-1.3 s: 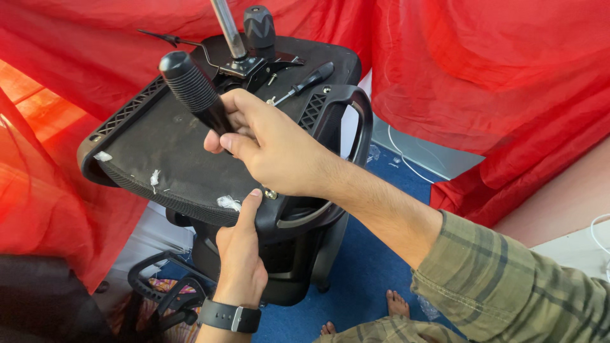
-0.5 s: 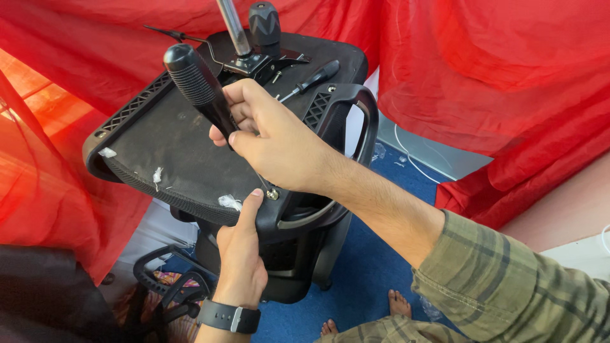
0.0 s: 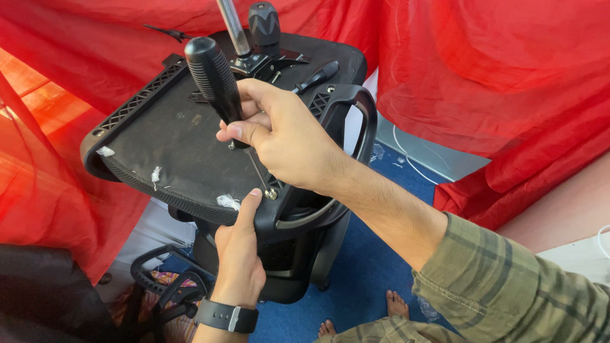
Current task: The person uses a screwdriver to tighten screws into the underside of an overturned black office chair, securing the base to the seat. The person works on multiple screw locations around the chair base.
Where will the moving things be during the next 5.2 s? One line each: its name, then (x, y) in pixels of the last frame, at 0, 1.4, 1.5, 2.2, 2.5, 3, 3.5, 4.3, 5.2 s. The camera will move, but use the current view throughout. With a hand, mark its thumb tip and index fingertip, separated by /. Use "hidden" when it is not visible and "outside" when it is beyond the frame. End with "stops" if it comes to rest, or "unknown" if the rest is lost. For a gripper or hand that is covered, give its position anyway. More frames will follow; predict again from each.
large screwdriver with ribbed black handle: (225, 99) (221, 96) (229, 95) (221, 99) (242, 98) (243, 94) (245, 89) (236, 99) (279, 133)
silver screw with washer: (271, 193) (273, 190) (273, 190) (272, 191) (271, 190) (272, 189) (271, 188) (273, 187) (281, 184)
left hand: (256, 192)/(262, 197) (258, 190)/(264, 190) (257, 189)/(263, 191) (257, 190)/(263, 194) (256, 190)/(263, 194) (256, 189)/(263, 193) (256, 188)/(264, 195) (258, 188)/(267, 195) (261, 187)/(277, 212)
right hand: (225, 126)/(214, 103) (231, 121)/(221, 88) (221, 127)/(228, 92) (223, 135)/(216, 105) (220, 139)/(230, 116) (227, 135)/(227, 100) (224, 132)/(230, 105) (227, 138)/(222, 107) (265, 158)/(281, 143)

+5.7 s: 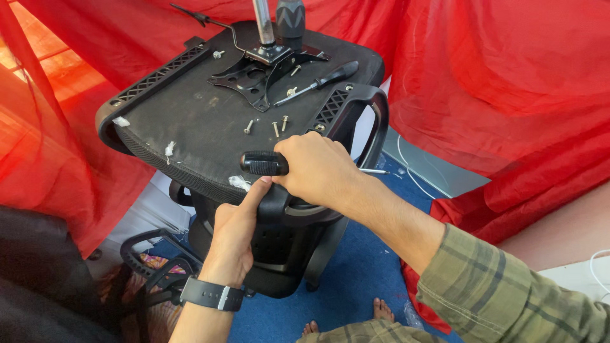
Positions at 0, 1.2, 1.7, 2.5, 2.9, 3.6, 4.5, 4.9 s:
large screwdriver with ribbed black handle: (278, 164) (274, 168) (269, 175) (269, 172) (273, 168) (272, 171) (254, 80) (258, 88)
right hand: (271, 179)/(285, 173) (271, 186)/(289, 172) (283, 185)/(276, 173) (271, 187)/(279, 171) (271, 183)/(290, 170) (287, 186)/(293, 177) (232, 62)/(229, 63) (238, 85)/(236, 84)

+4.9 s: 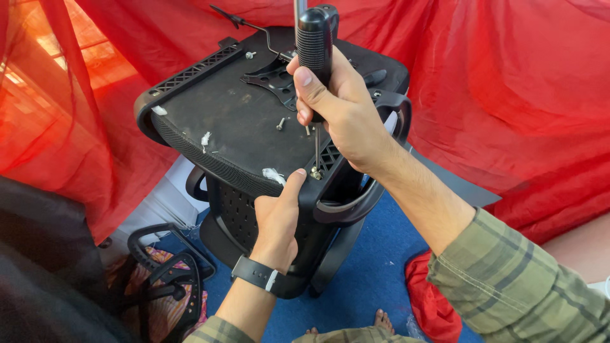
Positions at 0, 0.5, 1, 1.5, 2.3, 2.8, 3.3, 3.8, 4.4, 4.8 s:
large screwdriver with ribbed black handle: (315, 74) (323, 71) (306, 81) (322, 73) (308, 80) (321, 78) (317, 75) (305, 81) (310, 74) (310, 70)
right hand: (300, 70)/(293, 71) (308, 70)/(299, 68) (288, 116)/(291, 94) (297, 111)/(296, 106) (301, 120)/(295, 91) (303, 118)/(299, 89) (300, 115)/(298, 86) (296, 116)/(294, 91) (292, 113)/(290, 84) (285, 115)/(288, 81)

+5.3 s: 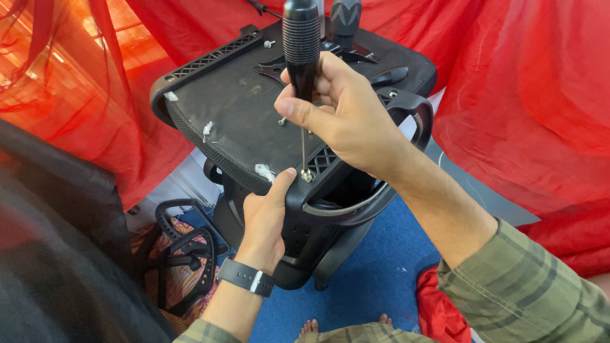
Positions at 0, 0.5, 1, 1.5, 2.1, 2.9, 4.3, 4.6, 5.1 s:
large screwdriver with ribbed black handle: (302, 67) (297, 73) (305, 72) (290, 73) (294, 70) (304, 71) (301, 76) (311, 75) (327, 58)
right hand: (284, 106)/(284, 81) (276, 118)/(278, 83) (288, 111)/(283, 72) (288, 115)/(279, 83) (280, 112)/(281, 77) (285, 114)/(288, 80) (292, 103)/(294, 63) (281, 115)/(285, 84) (311, 88)/(301, 53)

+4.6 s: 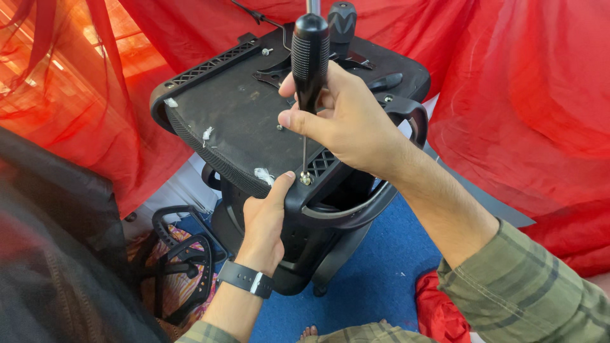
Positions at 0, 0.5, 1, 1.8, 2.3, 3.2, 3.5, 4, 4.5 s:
large screwdriver with ribbed black handle: (309, 81) (324, 65) (311, 144) (300, 143) (346, 94) (386, 90) (374, 118) (375, 107) (377, 99)
silver screw with washer: (306, 178) (304, 177) (303, 176) (320, 141) (332, 118) (353, 119) stops
black office chair seat with armrests: (281, 111) (281, 111) (281, 111) (281, 111) (281, 111) (296, 112) (293, 114) stops
left hand: (289, 175)/(298, 186) (289, 174)/(297, 183) (287, 172)/(295, 180) (284, 173)/(292, 182) (295, 175)/(302, 197) (250, 158)/(254, 168) (246, 157)/(243, 164) (253, 161)/(245, 162) (270, 165)/(270, 177)
right hand: (281, 121)/(284, 91) (309, 94)/(298, 61) (292, 165)/(308, 150) (304, 162)/(304, 147) (332, 122)/(334, 114) (374, 114)/(391, 109) (359, 129)/(396, 125) (362, 127)/(387, 126) (368, 118)/(391, 113)

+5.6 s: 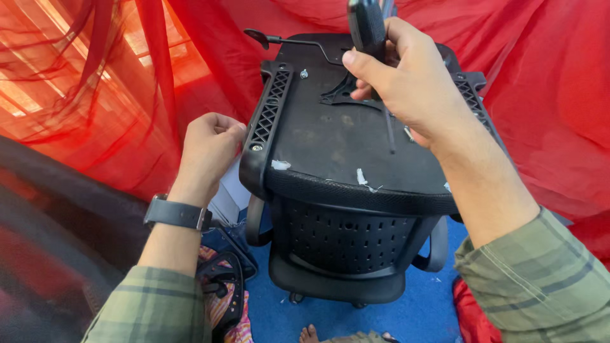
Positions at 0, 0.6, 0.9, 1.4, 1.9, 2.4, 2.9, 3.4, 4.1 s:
large screwdriver with ribbed black handle: (373, 50) (265, 58) (263, 60) (251, 62) (228, 62) (222, 66) (232, 65) (249, 63) (223, 65)
left hand: (241, 126)/(242, 128) (251, 139)/(257, 156) (253, 138)/(262, 154) (258, 138)/(271, 148) (263, 141)/(268, 157) (268, 142)/(274, 158) (267, 141)/(264, 160) (264, 140)/(264, 161) (252, 130)/(268, 110)
right hand: (349, 60)/(358, 49) (255, 73)/outside (250, 73)/(252, 12) (239, 74)/(224, 18) (199, 49)/(196, 23) (197, 19)/(217, 31) (229, 11)/(230, 26) (223, 22)/(235, 31) (216, 35)/(205, 29)

